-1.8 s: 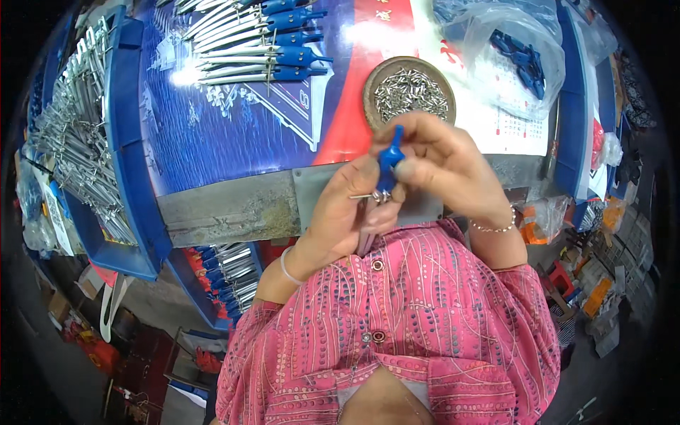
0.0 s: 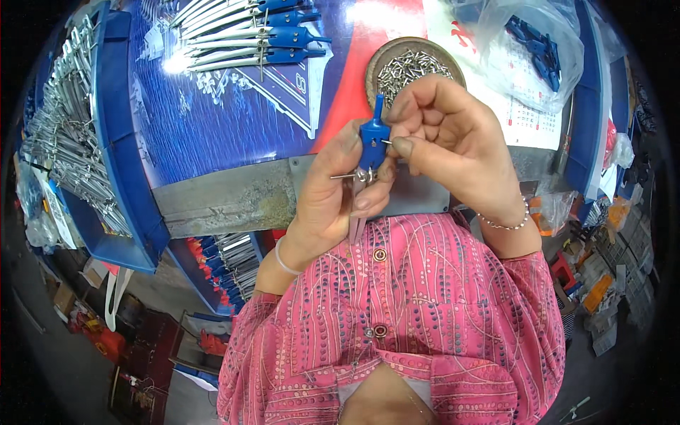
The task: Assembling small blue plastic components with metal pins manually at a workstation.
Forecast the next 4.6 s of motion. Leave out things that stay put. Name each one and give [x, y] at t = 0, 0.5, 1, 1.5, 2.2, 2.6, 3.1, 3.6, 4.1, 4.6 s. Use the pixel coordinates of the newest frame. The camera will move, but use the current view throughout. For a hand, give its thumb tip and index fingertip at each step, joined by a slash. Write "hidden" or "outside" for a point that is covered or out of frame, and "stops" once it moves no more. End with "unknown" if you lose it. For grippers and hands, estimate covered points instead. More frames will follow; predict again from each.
metal drawing compass with blue plastic head: [370, 159] [378, 170] [383, 172] [382, 184] [385, 192] [383, 183] [381, 179] [377, 181] [369, 176] [380, 198]
small metal pin: [387, 141] [391, 156] hidden hidden [401, 179] [404, 163] hidden hidden hidden hidden
left hand: [346, 134]/[384, 142] [360, 147]/[382, 142] [358, 139]/[393, 148] [371, 154]/[389, 155] [337, 133]/[401, 153] [361, 140]/[408, 166] [356, 141]/[399, 155] [345, 138]/[392, 154] [368, 173]/[386, 174] [378, 201]/[398, 183]
right hand: [405, 141]/[396, 111] [404, 161]/[391, 114] [398, 145]/[381, 126] [387, 128]/[373, 132] [421, 142]/[393, 148] [413, 117]/[388, 128] [388, 158]/[380, 127] [380, 155]/[370, 123] [382, 152]/[372, 152] [390, 178]/[375, 173]

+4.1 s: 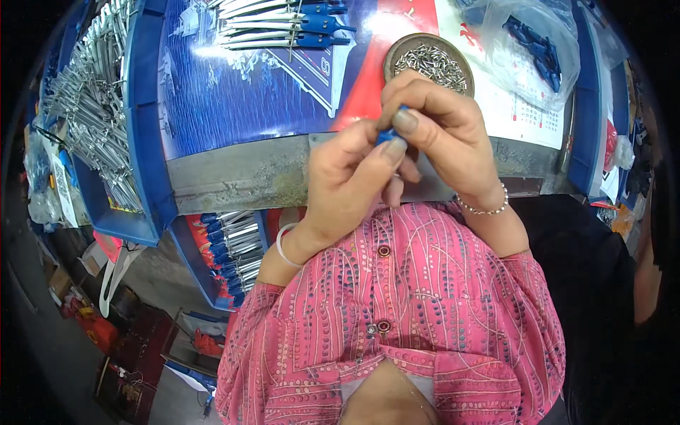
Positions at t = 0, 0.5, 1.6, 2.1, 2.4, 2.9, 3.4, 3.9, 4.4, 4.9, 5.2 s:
metal drawing compass with blue plastic head: [387, 143] [398, 160] [379, 145] [386, 146] [381, 150] [377, 146] [386, 146] [387, 146] [385, 136] [394, 154] [386, 149]
small metal pin: hidden hidden [393, 127] [403, 132] [396, 132] [387, 131] hidden hidden hidden [403, 140] [402, 134]
left hand: [386, 141]/[402, 146] [395, 162]/[413, 151] [352, 114]/[400, 131] [366, 123]/[400, 135] [362, 131]/[394, 143] [332, 106]/[401, 124] [387, 149]/[398, 144] [378, 150]/[394, 144] [386, 133]/[401, 137] [373, 118]/[403, 135] [367, 122]/[401, 137]
right hand: [400, 118]/[390, 121] [408, 136]/[393, 137] [390, 86]/[377, 103] [406, 102]/[388, 96] [388, 128]/[382, 100] [395, 90]/[381, 101] [395, 125]/[390, 130] [398, 128]/[389, 129] [392, 110]/[384, 116] [405, 98]/[394, 114] [401, 117]/[390, 104]

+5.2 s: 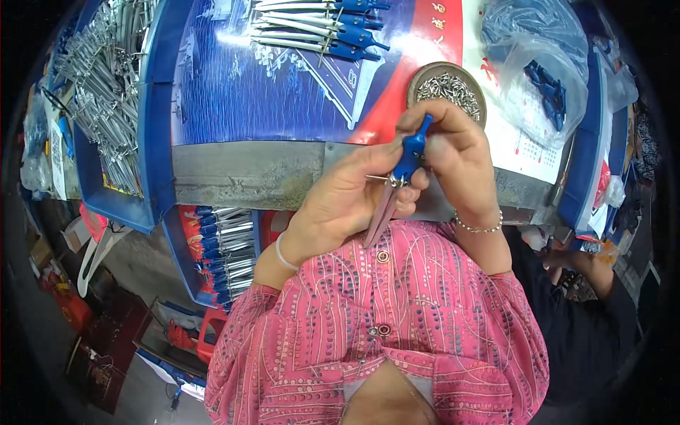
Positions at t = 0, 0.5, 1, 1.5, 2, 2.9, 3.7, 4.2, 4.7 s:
metal drawing compass with blue plastic head: [404, 168] [415, 172] [409, 169] [416, 177] [415, 160] [408, 177] [414, 165] [404, 173] [406, 172]
left hand: [388, 139]/[418, 158] [404, 146]/[427, 157] [399, 132]/[423, 147] [413, 174]/[425, 165] [413, 164]/[424, 163] [392, 141]/[431, 167] [404, 147]/[424, 157] [393, 147]/[417, 159] [388, 135]/[429, 162]
right hand: [425, 140]/[415, 126] [428, 162]/[419, 134] [431, 123]/[417, 128] [433, 153]/[419, 157] [430, 147]/[416, 150] [435, 127]/[417, 140] [438, 120]/[413, 119] [415, 155]/[405, 132] [434, 126]/[419, 135]

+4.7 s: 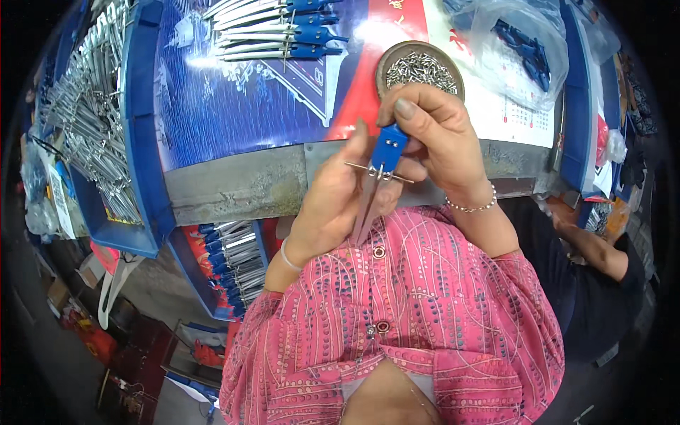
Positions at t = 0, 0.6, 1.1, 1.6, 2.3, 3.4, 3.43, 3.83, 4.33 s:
metal drawing compass with blue plastic head: [384, 160] [390, 156] [387, 160] [386, 156] [392, 158] [387, 145] [386, 144] [394, 112] [347, 114]
small metal pin: [394, 145] hidden hidden hidden [404, 141] hidden hidden hidden [359, 99]
left hand: [360, 126]/[407, 145] [388, 158]/[396, 139] [379, 138]/[396, 145] [372, 132]/[396, 139] [368, 130]/[414, 153] [374, 120]/[395, 136] [374, 120]/[395, 135] [393, 119]/[393, 114] [334, 91]/[358, 108]
right hand: [403, 107]/[390, 120] [395, 134]/[390, 141] [395, 108]/[382, 126] [389, 106]/[379, 124] [399, 97]/[387, 114] [411, 137]/[415, 124] [413, 137]/[416, 125] [421, 126]/[423, 116] [406, 125]/[414, 110]

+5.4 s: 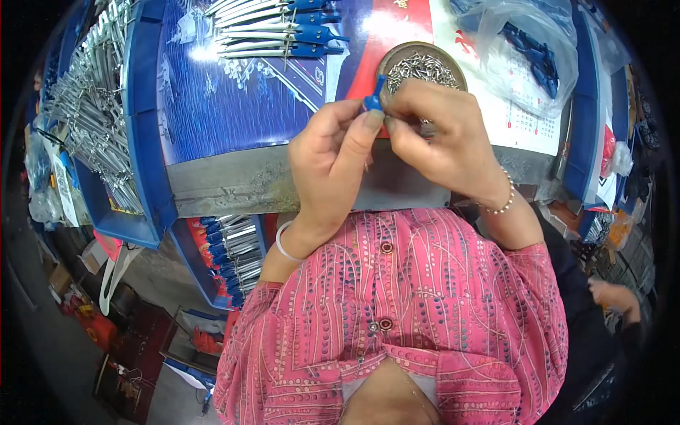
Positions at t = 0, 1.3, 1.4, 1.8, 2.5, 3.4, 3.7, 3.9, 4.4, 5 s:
metal drawing compass with blue plastic head: [373, 107] [377, 131] [380, 132] [386, 137] [374, 142] [377, 125] [359, 132] [357, 133] [364, 129] [366, 127]
small metal pin: hidden hidden hidden hidden [387, 126] [374, 121] [369, 119] [366, 125] hidden hidden
left hand: [378, 119]/[376, 117] [362, 128]/[380, 137] [365, 130]/[380, 137] [377, 143]/[382, 136] [370, 126]/[386, 137] [368, 129]/[379, 132] [344, 122]/[360, 126] [340, 125]/[360, 129] [363, 141]/[365, 134] [363, 136]/[366, 130]
right hand: [400, 129]/[400, 122] [403, 142]/[412, 136] [406, 143]/[412, 136] [411, 149]/[412, 143] [405, 135]/[402, 126] [398, 138]/[404, 132] [384, 127]/[383, 115] [385, 131]/[382, 121] [388, 137]/[386, 137] [391, 133]/[391, 129]

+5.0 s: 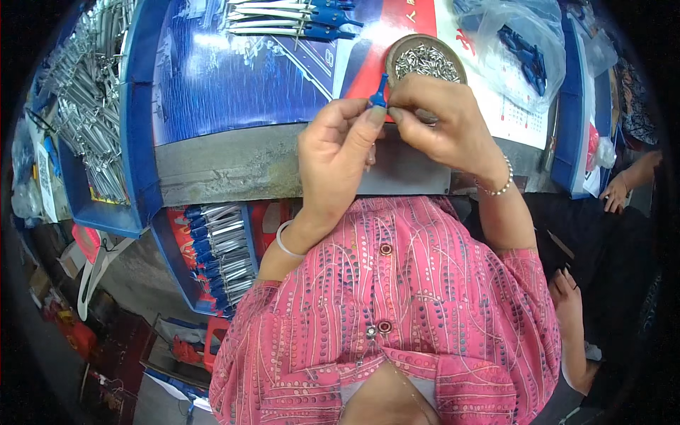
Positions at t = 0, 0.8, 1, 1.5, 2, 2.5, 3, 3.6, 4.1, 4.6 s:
metal drawing compass with blue plastic head: [377, 105] [360, 107] [358, 115] [346, 128] [364, 118] [346, 106] [330, 120] [313, 160] [323, 155] [329, 143]
left hand: [375, 113]/[376, 110] [351, 116]/[362, 117] [357, 122]/[356, 114] [333, 105]/[352, 115] [366, 121]/[359, 112] [344, 114]/[348, 113] [328, 132]/[324, 120] [290, 130]/[339, 151] [290, 130]/[348, 145] [302, 119]/[354, 126]
right hand: [400, 113]/[401, 110] [388, 116]/[384, 107] [379, 115]/[376, 119] [374, 122]/[371, 108] [385, 115]/[381, 118] [370, 119]/[369, 113] [360, 134]/[363, 126] [386, 92]/[386, 93] [322, 106]/[324, 115] [324, 94]/[329, 108]

